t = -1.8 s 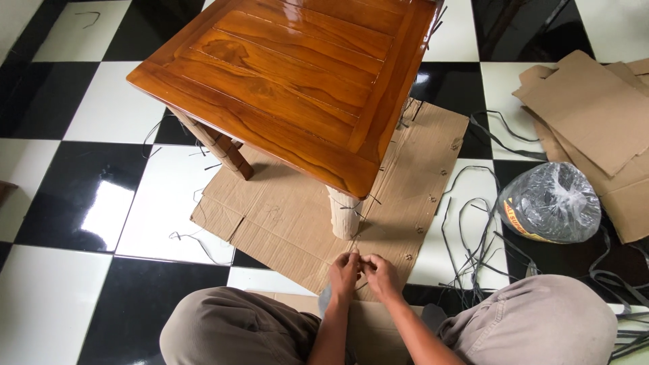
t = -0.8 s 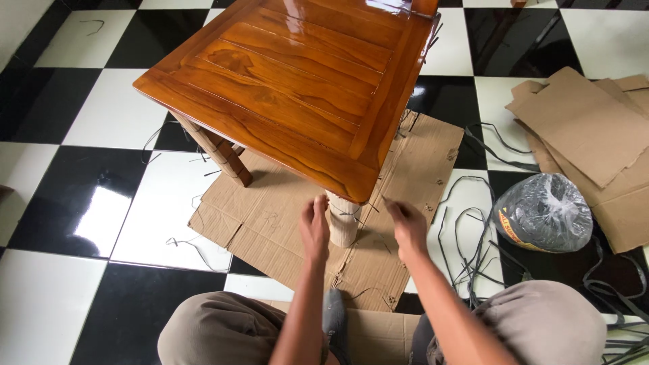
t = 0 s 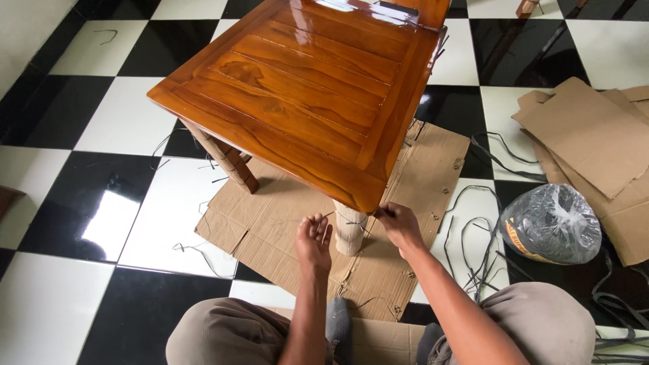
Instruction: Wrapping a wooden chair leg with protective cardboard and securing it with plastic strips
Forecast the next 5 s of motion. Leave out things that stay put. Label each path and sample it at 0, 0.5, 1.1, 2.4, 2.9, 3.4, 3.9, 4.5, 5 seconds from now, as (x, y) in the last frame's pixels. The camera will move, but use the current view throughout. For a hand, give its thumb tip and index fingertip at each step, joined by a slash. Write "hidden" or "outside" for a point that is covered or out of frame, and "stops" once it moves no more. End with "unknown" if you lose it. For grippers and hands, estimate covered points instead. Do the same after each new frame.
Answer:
thin black plastic strip: (334, 213) (341, 232) (354, 248) (354, 243) (354, 240) (355, 239) (354, 238) (353, 242) (349, 237)
left hand: (305, 217)/(311, 216) (320, 237)/(322, 236) (347, 252)/(352, 251) (352, 248)/(356, 249) stops
right hand: (374, 213)/(373, 218) (379, 236)/(375, 242) (362, 257)/(362, 268) (357, 261)/(358, 262) (361, 258)/(356, 258) (364, 236)/(358, 244) (363, 244)/(359, 253) (353, 259)/(355, 256) (347, 243)/(349, 240)

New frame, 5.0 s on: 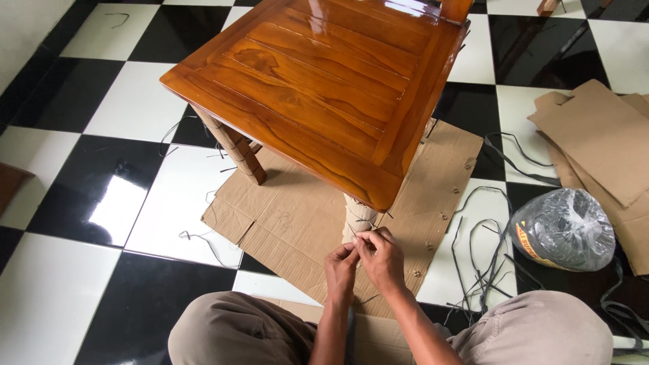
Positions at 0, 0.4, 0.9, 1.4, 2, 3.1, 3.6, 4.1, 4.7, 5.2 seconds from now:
left hand: (359, 245)/(365, 247) (357, 248)/(361, 244) (352, 245)/(351, 250) (346, 239)/(358, 237) (341, 241)/(357, 239) (353, 241)/(351, 241) (344, 234)/(343, 235) (346, 240)/(345, 241) (347, 246)/(352, 242) (349, 231)/(349, 229)
right hand: (356, 241)/(359, 237) (356, 240)/(359, 241) (362, 246)/(358, 238) (361, 244)/(360, 240) (363, 244)/(362, 240) (374, 243)/(375, 237) (373, 239)/(373, 238) (364, 251)/(360, 248) (369, 251)/(362, 250) (374, 241)/(371, 232)

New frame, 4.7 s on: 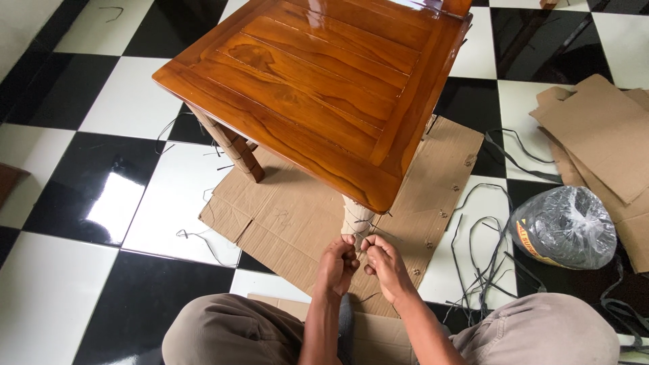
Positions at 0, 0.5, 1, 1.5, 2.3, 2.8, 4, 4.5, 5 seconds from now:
left hand: (347, 245)/(352, 241) (349, 230)/(349, 228) (361, 241)/(364, 235) (369, 244)/(372, 241) (363, 245)/(365, 239) (363, 242)/(352, 228) (349, 236)/(362, 233) (362, 231)/(362, 233) (359, 231)/(361, 232)
right hand: (370, 250)/(362, 250) (374, 240)/(371, 231) (378, 244)/(371, 236) (377, 246)/(370, 243) (369, 232)/(368, 236) (366, 237)/(361, 238) (367, 238)/(364, 231) (367, 234)/(370, 231) (367, 236)/(362, 232)

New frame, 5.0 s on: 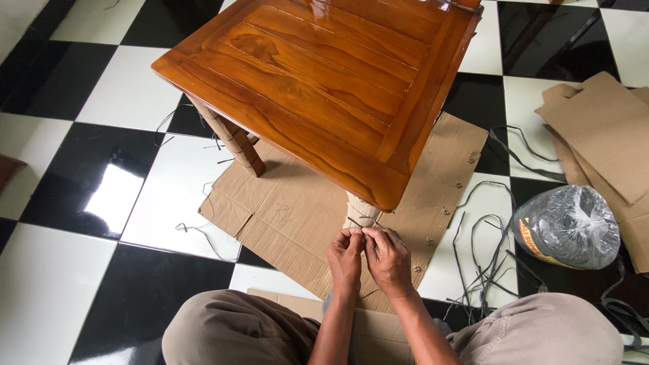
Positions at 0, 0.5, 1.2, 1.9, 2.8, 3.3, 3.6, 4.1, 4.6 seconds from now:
right hand: (368, 236)/(362, 233) (366, 236)/(363, 232) (365, 236)/(364, 234) (368, 234)/(368, 231) (373, 232)/(376, 232) (377, 233)/(378, 230) (375, 239)/(372, 239) (373, 246)/(365, 244) (375, 251)/(368, 249)

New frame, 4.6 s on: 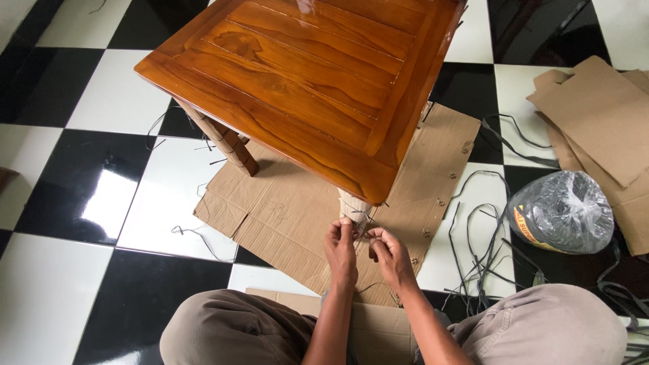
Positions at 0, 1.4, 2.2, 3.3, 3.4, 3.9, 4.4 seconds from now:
thin black plastic strip: (358, 228) (360, 211) stops
thin black plastic strip: hidden hidden (472, 295) (481, 286) (484, 288) (490, 290) (487, 282)
left hand: (347, 218)/(352, 223) (441, 277)/(438, 280) (454, 290)/(449, 292) (462, 287)/(458, 290) (471, 288)/(471, 291) (485, 289)/(487, 293) (463, 273)/(469, 275)
right hand: (371, 242)/(364, 240) (453, 295)/(451, 290) (476, 310)/(480, 305) (500, 289)/(492, 282) (500, 285)/(497, 280) (502, 287)/(502, 277) (522, 294)/(520, 292)

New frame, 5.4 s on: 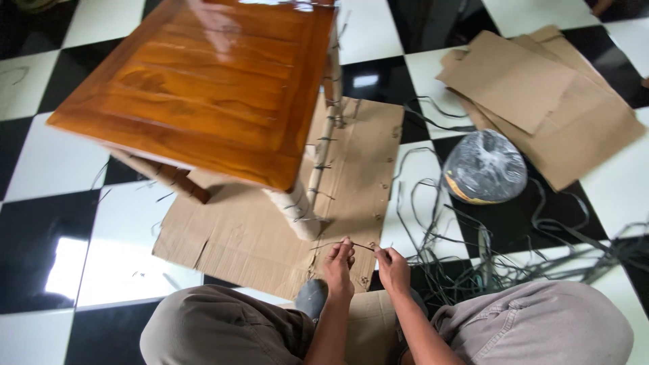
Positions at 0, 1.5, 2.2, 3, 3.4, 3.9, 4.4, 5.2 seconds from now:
thin black plastic strip: (362, 246) (290, 204) (281, 220) (299, 249) (301, 250) (298, 253) (295, 245) (290, 240)
left hand: (345, 244)/(348, 241) (284, 199)/(292, 200) (266, 229)/(267, 235) (298, 247)/(297, 247) (301, 248)/(300, 248) (297, 251)/(299, 251) (304, 249)/(302, 252) (293, 249)/(294, 247)
right hand: (377, 250)/(377, 260) (317, 211)/(324, 183) (317, 213)/(321, 218) (307, 246)/(308, 251) (306, 259)/(304, 262) (299, 270)/(298, 268) (300, 246)/(298, 243) (295, 241)/(289, 242)

